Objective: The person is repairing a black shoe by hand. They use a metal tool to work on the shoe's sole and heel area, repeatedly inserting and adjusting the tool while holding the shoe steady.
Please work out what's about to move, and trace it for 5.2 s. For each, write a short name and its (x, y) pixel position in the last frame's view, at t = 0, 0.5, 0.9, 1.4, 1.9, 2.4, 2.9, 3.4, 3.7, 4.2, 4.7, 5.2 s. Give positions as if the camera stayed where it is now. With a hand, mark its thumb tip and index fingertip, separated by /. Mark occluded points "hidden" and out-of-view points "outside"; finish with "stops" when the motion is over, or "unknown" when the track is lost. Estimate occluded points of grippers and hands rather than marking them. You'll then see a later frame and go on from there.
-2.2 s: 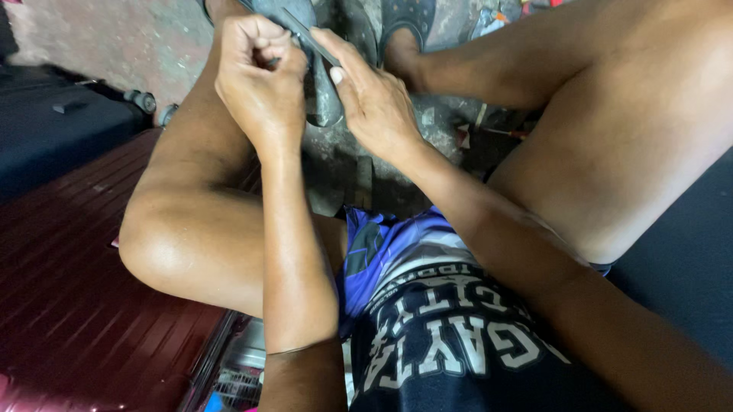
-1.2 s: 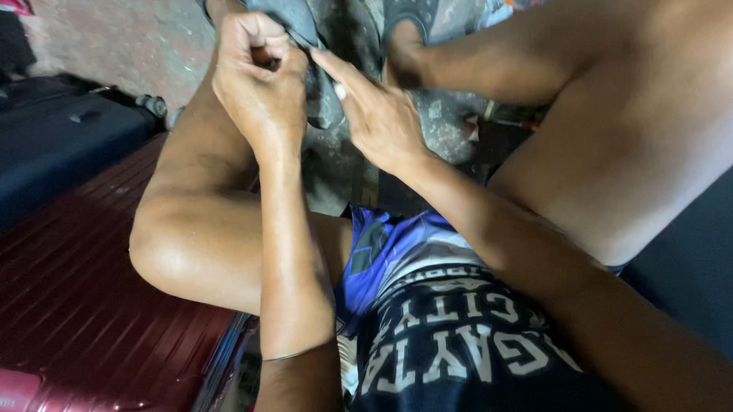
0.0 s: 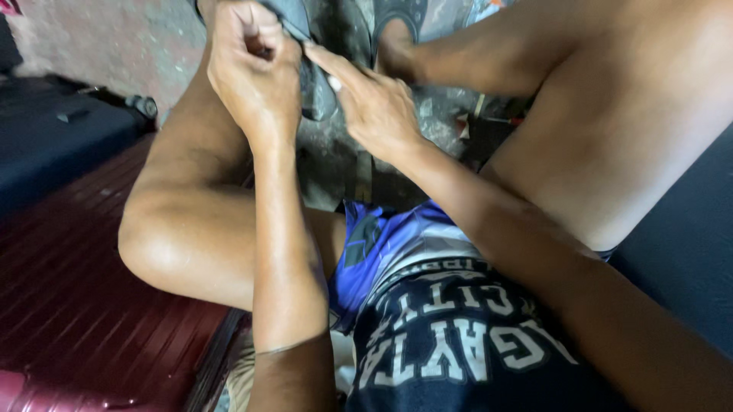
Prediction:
flat metal file: (294, 32) (274, 17) (298, 22) (273, 15) (300, 44) (290, 29) (298, 43) (298, 44) (304, 45) (304, 43) (321, 41) (307, 47)
left hand: (276, 27)/(262, 28) (273, 26)/(261, 37) (277, 28)/(261, 25) (273, 29)/(253, 29) (269, 34)/(262, 41) (270, 39)/(261, 38) (264, 35)/(249, 39) (259, 35)/(246, 38) (266, 37)/(252, 36) (272, 38)/(259, 39) (268, 31)/(258, 33) (275, 35)/(265, 39)
right hand: (328, 70)/(302, 33) (319, 65)/(291, 27) (314, 39)/outside (320, 67)/(287, 25) (320, 62)/(294, 26) (304, 43)/(292, 1) (315, 61)/(297, 25) (317, 64)/(298, 28) (319, 64)/(300, 28) (309, 60)/(299, 26) (346, 74)/(338, 35) (321, 65)/(302, 30)

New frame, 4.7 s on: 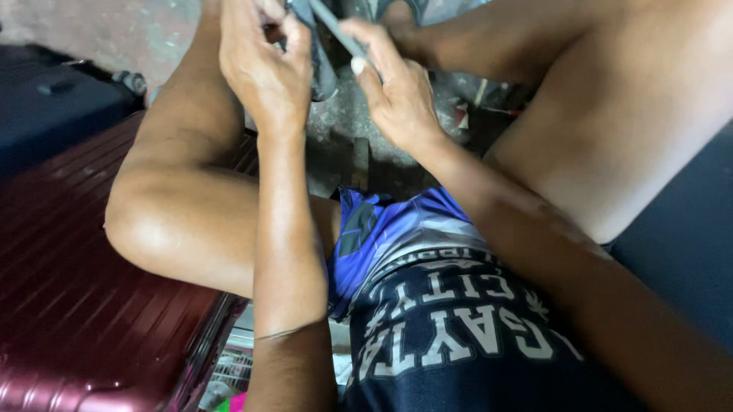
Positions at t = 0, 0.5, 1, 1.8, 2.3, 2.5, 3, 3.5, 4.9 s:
flat metal file: (337, 29) (322, 34) (345, 23) (311, 28) (314, 25) (316, 26) (301, 19) (315, 14) hidden
small heel tip with metal pin: hidden hidden hidden (277, 13) (283, 13) (284, 12) (286, 10) (288, 9) (299, 25)
left hand: (283, 15)/(273, 16) (290, 20)/(280, 23) (284, 19)/(275, 21) (272, 14)/(258, 22) (278, 19)/(264, 30) (275, 14)/(258, 28) (281, 15)/(267, 27) (281, 15)/(265, 25) (296, 32)/outside
right hand: (360, 64)/(354, 23) (335, 53)/(318, 15) (351, 39)/(362, 25) (326, 50)/(320, 12) (327, 47)/(319, 9) (330, 47)/(318, 11) (335, 43)/(313, 15) (331, 30)/outside (604, 28)/outside

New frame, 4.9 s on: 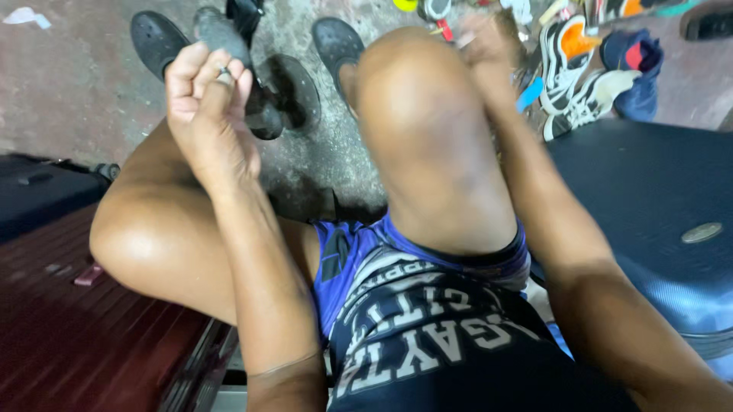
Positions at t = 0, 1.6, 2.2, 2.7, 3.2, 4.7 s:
small heel tip with metal pin: (225, 72) hidden hidden hidden (486, 63) (434, 156)
black high-heeled shoe: (244, 18) (244, 18) (253, 26) (234, 15) outside (395, 82)
left hand: (222, 76)/(199, 53) outside (265, 45)/(223, 15) (237, 5)/(229, 21) outside (416, 117)/(393, 53)
right hand: (462, 58)/(451, 32) (395, 4)/(388, 6) (391, 14)/(385, 17) (413, 33)/(413, 29) (492, 75)/(507, 53) (444, 167)/(435, 168)

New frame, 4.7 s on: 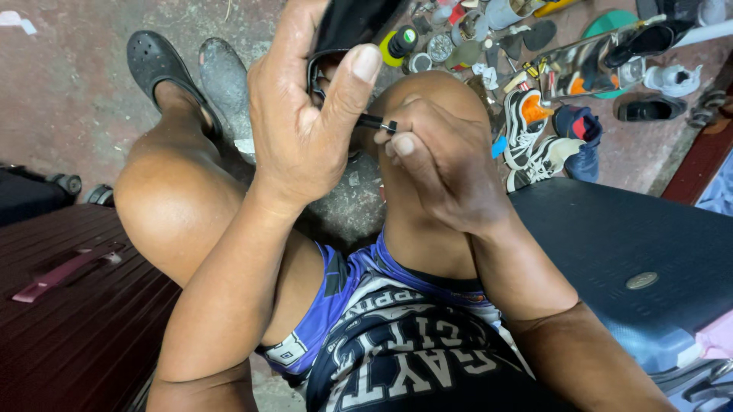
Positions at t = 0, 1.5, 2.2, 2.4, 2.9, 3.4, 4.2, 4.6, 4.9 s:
small heel tip with metal pin: (391, 126) (396, 100) (393, 101) (392, 101) (386, 97) (393, 100) (409, 121) (389, 128) (395, 127)
black high-heeled shoe: (353, 25) (367, 16) (382, 37) (365, 44) (350, 44) (340, 44) (378, 18) (363, 4) (378, 0)
left hand: (370, 57)/(353, 0) (366, 42)/outside (382, 59)/(377, 25) (381, 44)/(379, 32) (358, 41)/(363, 25) (354, 26)/(359, 27) (327, 71)/(368, 21) (295, 40)/outside (316, 61)/(359, 28)
right hand: (399, 135)/(391, 142) (413, 96)/(418, 142) (401, 104)/(411, 137) (394, 107)/(391, 124) (398, 96)/(397, 130) (410, 90)/(403, 141) (420, 134)/(420, 138) (405, 135)/(410, 146) (405, 135)/(409, 140)

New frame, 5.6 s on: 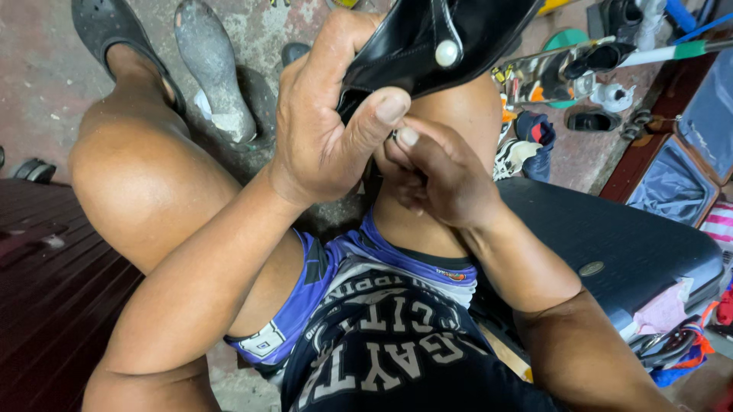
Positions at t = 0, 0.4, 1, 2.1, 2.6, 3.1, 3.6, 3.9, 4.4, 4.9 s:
small heel tip with metal pin: (395, 135) (389, 129) (378, 120) (383, 140) (442, 77) (508, 7) outside outside (404, 98) (305, 67)
black high-heeled shoe: (435, 46) (409, 41) (357, 33) (303, 80) (248, 22) outside outside (222, 1) stops
left hand: (394, 98)/(387, 47) (380, 83)/(377, 33) (343, 32)/(360, 26) (298, 20)/(315, 50) outside/(150, 12) unknown
right hand: (399, 129)/(405, 170) (387, 122)/(389, 148) (397, 111)/(379, 150) (394, 125)/(412, 167) (431, 108)/(405, 120) (517, 5)/(478, 54) outside/(457, 14) (452, 0)/(433, 20) (395, 106)/(402, 92) (397, 145)/(412, 115)

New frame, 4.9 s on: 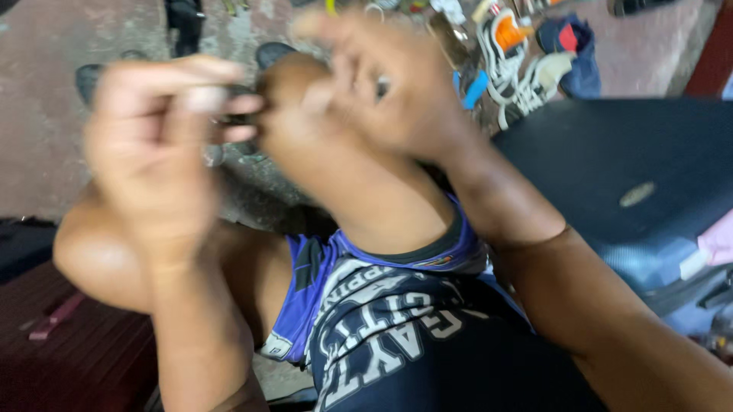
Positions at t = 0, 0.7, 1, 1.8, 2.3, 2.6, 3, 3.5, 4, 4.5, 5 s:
flat metal file: hidden hidden hidden outside (222, 52) (238, 62) outside (173, 139) (213, 72) (182, 71) (170, 73)
small heel tip with metal pin: (215, 52) (117, 55) (137, 54) hidden hidden hidden hidden hidden hidden (147, 81) (147, 76)
left hand: (204, 94)/(200, 93) (103, 58)/(120, 68) (97, 46)/(128, 48) outside outside outside outside (109, 233)/(111, 238) (163, 84)/(143, 88) (158, 88)/(117, 75) (151, 81)/(124, 76)
right hand: (335, 101)/(340, 65) (360, 76)/(361, 65) (353, 75)/(356, 71) outside/(449, 14) (251, 100)/(252, 104) (261, 105)/(266, 110) outside/(79, 398) (214, 154)/(188, 151) (228, 90)/(218, 69) (207, 83)/(191, 64) (196, 82)/(179, 64)

